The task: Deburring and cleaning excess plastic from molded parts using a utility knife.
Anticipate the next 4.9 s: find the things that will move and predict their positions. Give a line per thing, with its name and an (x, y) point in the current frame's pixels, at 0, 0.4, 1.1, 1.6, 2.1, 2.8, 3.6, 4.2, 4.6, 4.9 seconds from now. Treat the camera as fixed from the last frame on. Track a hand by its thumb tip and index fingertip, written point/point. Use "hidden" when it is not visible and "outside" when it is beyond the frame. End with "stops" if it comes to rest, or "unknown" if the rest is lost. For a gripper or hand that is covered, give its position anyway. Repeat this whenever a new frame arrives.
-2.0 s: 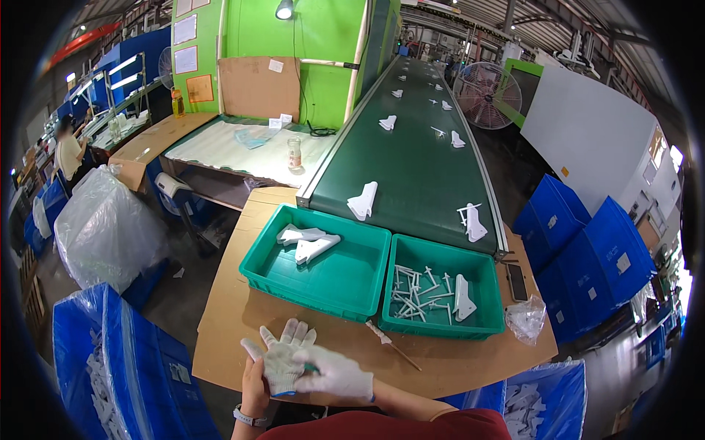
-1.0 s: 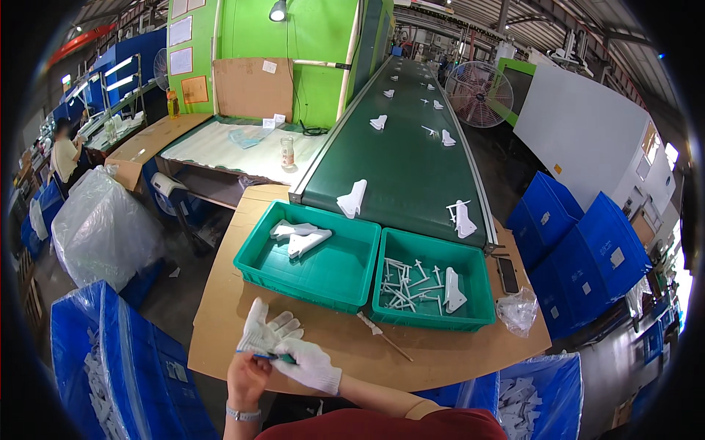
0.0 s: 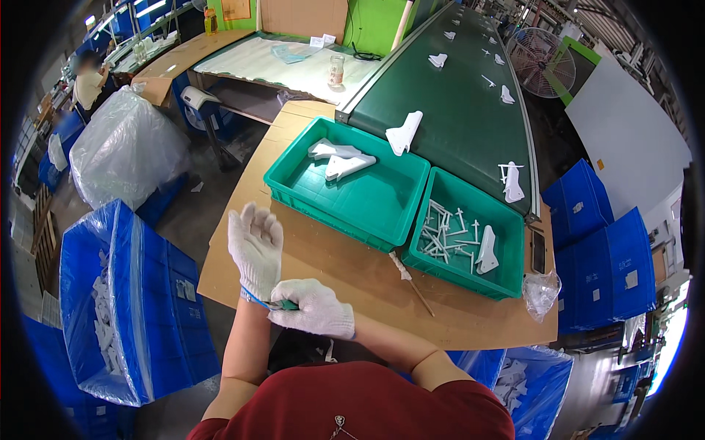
green-handled utility knife: (285, 305) (388, 151) (378, 164) (355, 251) (331, 272) (337, 251) (297, 266) (310, 275) (297, 287) (300, 268)
white molded plastic bracket: (404, 133) (408, 138) (361, 176) (291, 272) (281, 287) (277, 254) (274, 250) (209, 270) (204, 278) (207, 282)
left hand: (230, 215)/(254, 208) (234, 267)/(244, 264) (284, 269)/(282, 254) (284, 262)/(277, 246) (260, 279)/(265, 266) (294, 279)/(267, 227) (313, 271)/(262, 219) (227, 287)/(215, 241) (204, 276)/(199, 268) (211, 285)/(200, 265)
right hand: (273, 319)/(276, 310) (396, 155)/(392, 139) (374, 177)/(372, 169) (338, 260)/(342, 230) (332, 285)/(330, 256) (334, 265)/(335, 237) (313, 279)/(296, 253) (312, 288)/(307, 258) (304, 299)/(293, 275) (306, 284)/(301, 258)

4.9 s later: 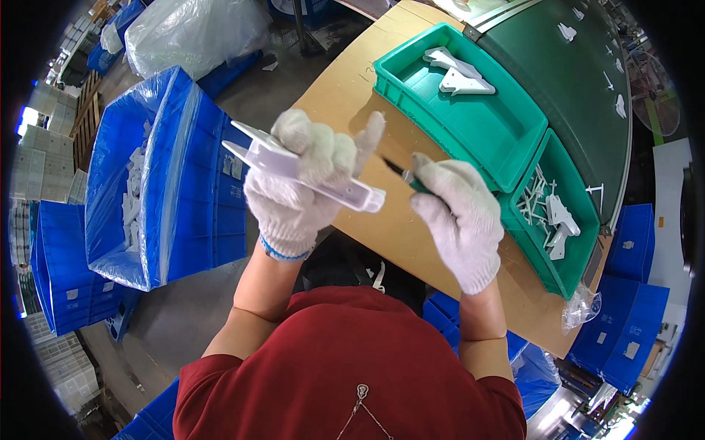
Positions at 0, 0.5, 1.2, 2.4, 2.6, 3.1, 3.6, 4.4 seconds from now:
green-handled utility knife: (413, 180) (422, 189) (441, 146) (475, 110) (471, 107) (472, 107) (463, 103) (463, 100)
white molded plastic bracket: (300, 168) (336, 130) (332, 135) hidden hidden hidden hidden hidden
left hand: (298, 173)/(288, 141) (309, 119)/(343, 108) (312, 122)/(339, 110) (216, 108)/(211, 104) (236, 94)/(231, 90) (257, 73)/(253, 69) (284, 63)/(281, 60) (269, 71)/(266, 68)
right hand: (412, 202)/(419, 169) (412, 205)/(429, 166) (434, 164)/(449, 131) (470, 117)/(477, 114) (468, 116)/(474, 114) (465, 114)/(473, 112) (461, 111)/(470, 109) (461, 111)/(470, 107)

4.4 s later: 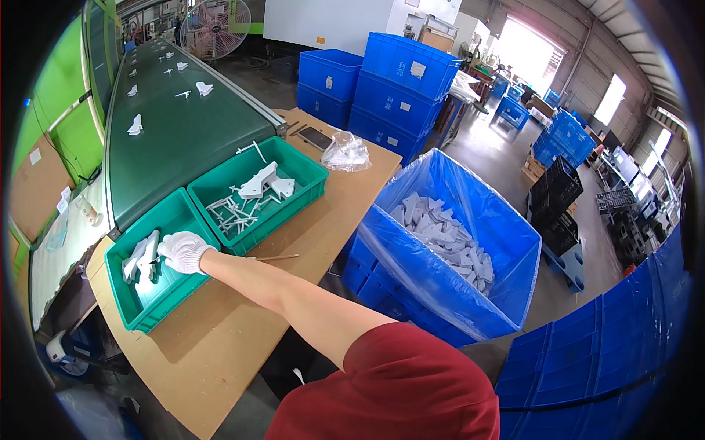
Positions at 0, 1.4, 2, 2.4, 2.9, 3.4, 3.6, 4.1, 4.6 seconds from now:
green-handled utility knife: (160, 258) (152, 250) (154, 244) (193, 303) (205, 306) (201, 316) (196, 310) (194, 308) (188, 329)
white molded plastic bracket: (146, 258) (152, 263) (145, 255) (176, 330) (202, 351) (200, 362) (204, 364) (173, 343) (167, 346)
right hand: (167, 264)/(165, 254) (160, 251)/(151, 254) (149, 253)/(150, 245) (197, 324)/(191, 320) (215, 312)/(191, 298) (212, 317)/(190, 310) (206, 308)/(185, 301) (204, 318)/(180, 306) (199, 333)/(174, 325)

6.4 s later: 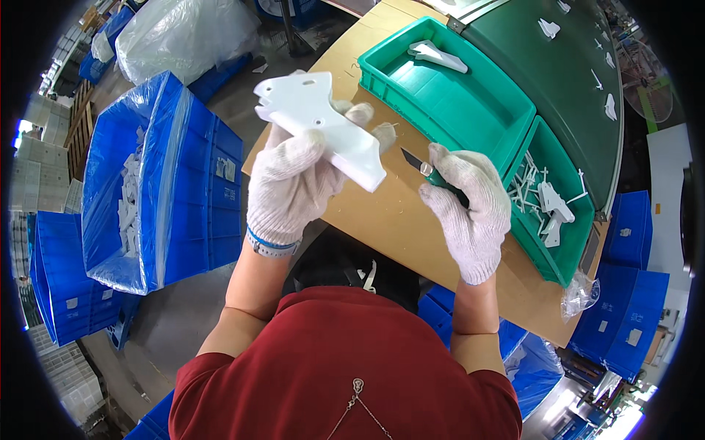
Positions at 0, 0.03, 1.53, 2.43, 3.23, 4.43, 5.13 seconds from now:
green-handled utility knife: (433, 175) (433, 174) (441, 145) (446, 88) (478, 93) (437, 186) (414, 178)
white molded plastic bracket: (321, 125) (325, 127) (281, 130) hidden hidden hidden hidden
white molded plastic bracket: (437, 56) (437, 56) (437, 56) (437, 56) (445, 82) (378, 196) (375, 144)
left hand: (305, 137)/(326, 87) (310, 132)/(327, 92) (263, 126)/(280, 111) (216, 166)/(222, 162) (317, 144)/(318, 131) (357, 172)/(368, 163) (416, 193)/(378, 111)
right hand: (417, 193)/(431, 160) (417, 193)/(432, 161) (436, 159)/(445, 132) (444, 100)/(446, 82) (459, 103)/(468, 101) (440, 200)/(440, 170) (414, 193)/(417, 160)

